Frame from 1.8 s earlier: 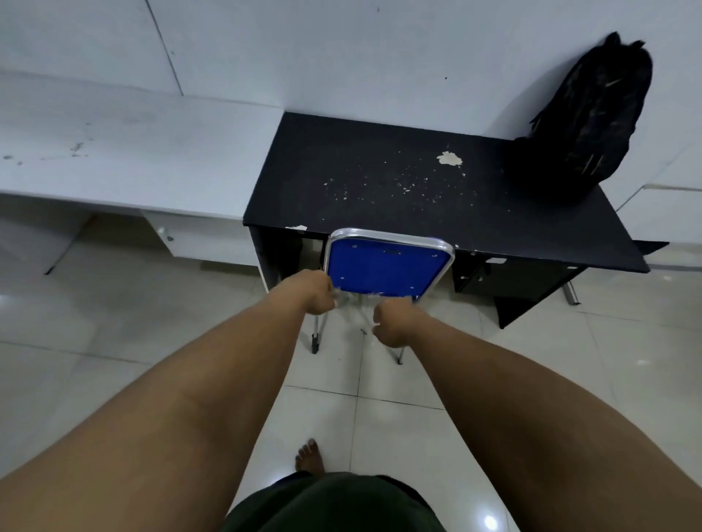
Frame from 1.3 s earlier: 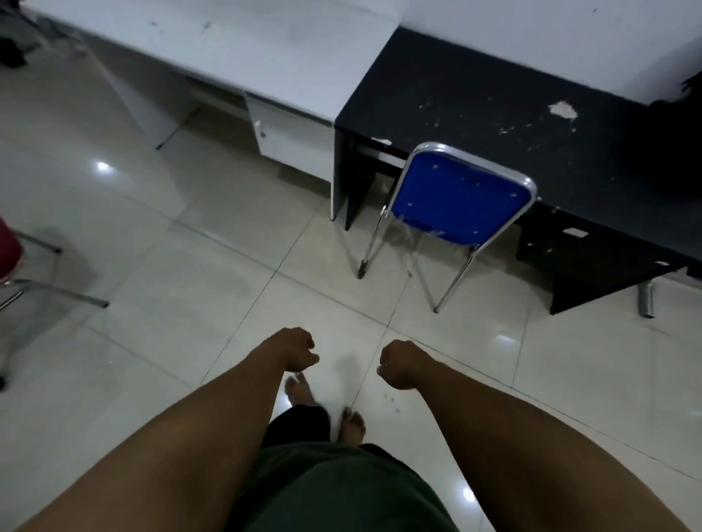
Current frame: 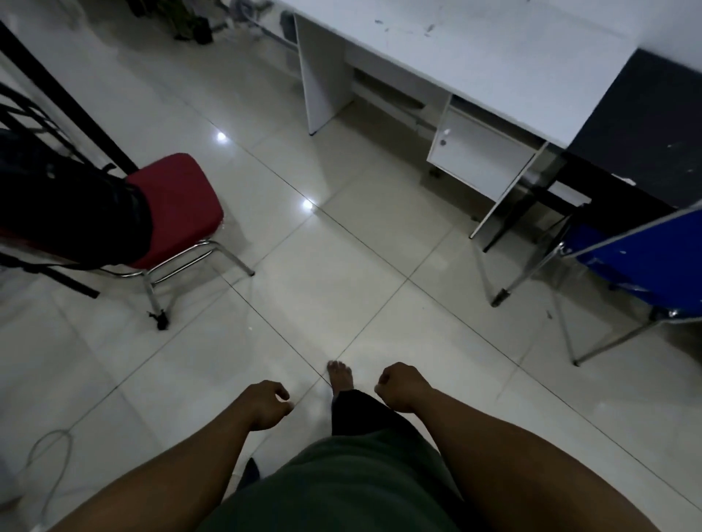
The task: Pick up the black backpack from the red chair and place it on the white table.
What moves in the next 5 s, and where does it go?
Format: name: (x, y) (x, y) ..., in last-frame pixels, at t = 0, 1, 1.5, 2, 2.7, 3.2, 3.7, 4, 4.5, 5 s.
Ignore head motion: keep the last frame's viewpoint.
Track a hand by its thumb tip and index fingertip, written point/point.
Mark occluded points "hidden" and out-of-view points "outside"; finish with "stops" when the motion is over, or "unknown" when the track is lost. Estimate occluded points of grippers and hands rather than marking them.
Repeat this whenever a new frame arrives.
black backpack with white logo: (71, 208) (71, 208) (71, 208) (71, 208) (71, 208) (71, 208) (79, 202) (86, 200) (77, 197) (90, 201)
left hand: (293, 403)/(286, 396) (168, 284)/(173, 281) (120, 287)/(125, 286) (26, 270)/(40, 268) outside outside outside outside outside outside
right hand: (377, 388)/(383, 386) (231, 299)/(242, 310) (187, 304)/(200, 312) (83, 286)/(98, 295) (7, 259)/(27, 271) outside outside outside outside outside

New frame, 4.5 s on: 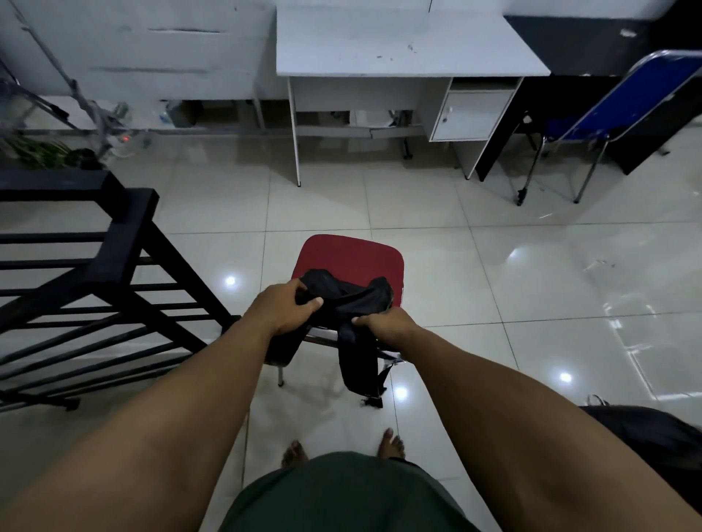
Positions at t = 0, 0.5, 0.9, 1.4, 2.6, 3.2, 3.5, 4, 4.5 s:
black backpack with white logo: (340, 307) (350, 303) (342, 298) (333, 295) (389, 287) (468, 268) (501, 254) (511, 213) (507, 156)
left hand: (321, 302)/(308, 291) (318, 287)/(327, 270) (315, 276)/(330, 258) (293, 259)/(314, 250) (385, 237)/(389, 234) (510, 195)/(500, 196) (550, 173)/(543, 178) (556, 130)/(542, 135) (553, 70)/(541, 81)
right hand: (353, 321)/(364, 327) (379, 299)/(383, 298) (374, 278)/(379, 270) (350, 271)/(358, 267) (431, 243)/(425, 231) (528, 217)/(532, 176) (551, 209)/(561, 170) (564, 155)/(557, 161) (561, 102)/(553, 101)

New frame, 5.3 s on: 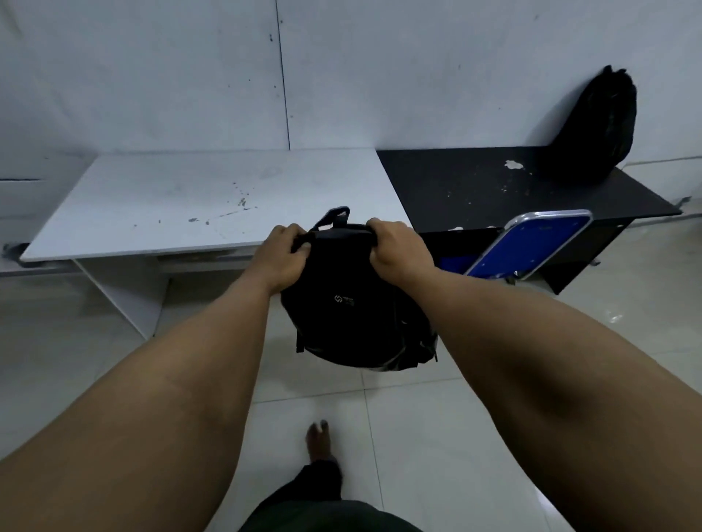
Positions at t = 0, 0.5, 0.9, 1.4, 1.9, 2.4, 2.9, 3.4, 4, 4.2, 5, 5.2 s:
black backpack with white logo: (353, 298) (364, 225) (356, 180) (358, 159) (356, 140) (350, 139) (349, 147) (350, 151) (349, 151) (349, 148) (350, 135) (350, 135)
left hand: (304, 243)/(307, 243) (325, 119)/(327, 124) (321, 65)/(324, 70) (338, 45)/(340, 48) (338, 38)/(341, 41) (332, 35)/(334, 39) (331, 42)/(334, 46) (335, 44)/(334, 49) (340, 62)/(332, 56) (339, 64)/(332, 54) (346, 105)/(343, 105) (348, 147)/(343, 148)
right hand: (382, 244)/(375, 237) (402, 143)/(391, 134) (395, 91)/(382, 81) (398, 66)/(387, 62) (389, 54)/(379, 51) (376, 51)/(370, 51) (370, 58)/(366, 59) (368, 63)/(368, 63) (365, 62)/(364, 61) (361, 63)/(362, 61) (354, 107)/(357, 107) (353, 142)/(356, 143)

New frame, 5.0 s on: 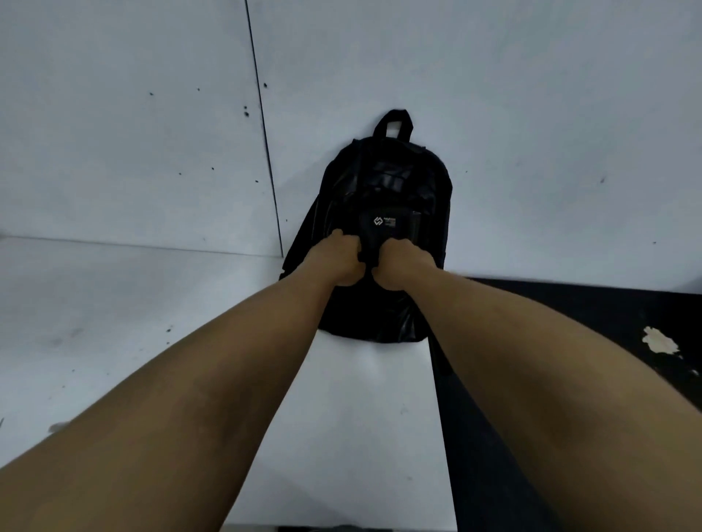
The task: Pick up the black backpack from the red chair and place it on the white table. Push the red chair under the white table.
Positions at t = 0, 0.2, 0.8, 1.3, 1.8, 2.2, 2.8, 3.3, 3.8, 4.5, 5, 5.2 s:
left hand: (363, 265)/(358, 254) (352, 347)/(346, 334) outside outside outside outside unknown
right hand: (377, 270)/(384, 263) (363, 337)/(371, 329) outside outside outside outside unknown

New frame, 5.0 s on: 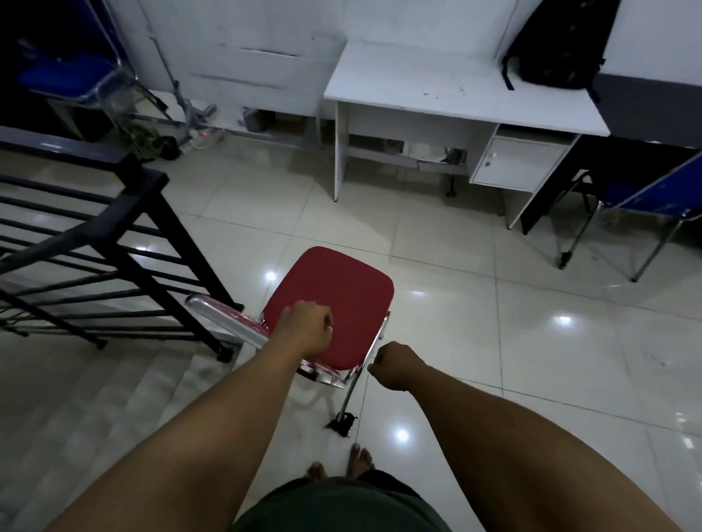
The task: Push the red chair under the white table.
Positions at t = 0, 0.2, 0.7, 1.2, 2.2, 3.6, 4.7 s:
red chair: (324, 307) (324, 307) (325, 309) (329, 313) (335, 311) (354, 271) (370, 239)
left hand: (329, 326)/(331, 325) (292, 319)/(293, 317) (252, 342)/(249, 322) (215, 322)/(236, 308) (238, 313)/(269, 309) (290, 251)/(314, 245) (312, 196)/(330, 194)
right hand: (376, 364)/(377, 367) (343, 362)/(349, 365) (294, 344)/(299, 344) (259, 359)/(276, 341) (313, 342)/(305, 323) (357, 271)/(345, 256) (365, 214)/(356, 203)

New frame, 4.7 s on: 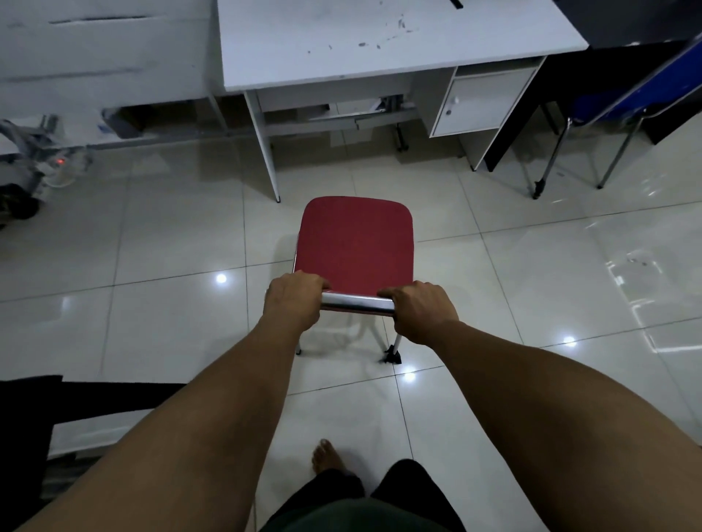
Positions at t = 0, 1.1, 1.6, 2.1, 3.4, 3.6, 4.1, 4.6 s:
red chair: (355, 258) (378, 149) (382, 111) (375, 84) (382, 55) stops
left hand: (309, 304)/(331, 287) (346, 186)/(358, 177) (356, 142)/(369, 137) (355, 105)/(364, 99) (355, 56)/(364, 50) (354, 59)/(364, 54) (352, 62)/(363, 56) (365, 60)/(363, 61)
right hand: (400, 310)/(377, 291) (416, 186)/(397, 176) (422, 141)/(405, 134) (412, 104)/(399, 99) (414, 52)/(394, 47) (413, 52)/(393, 47) (412, 51)/(394, 48) (415, 52)/(400, 55)

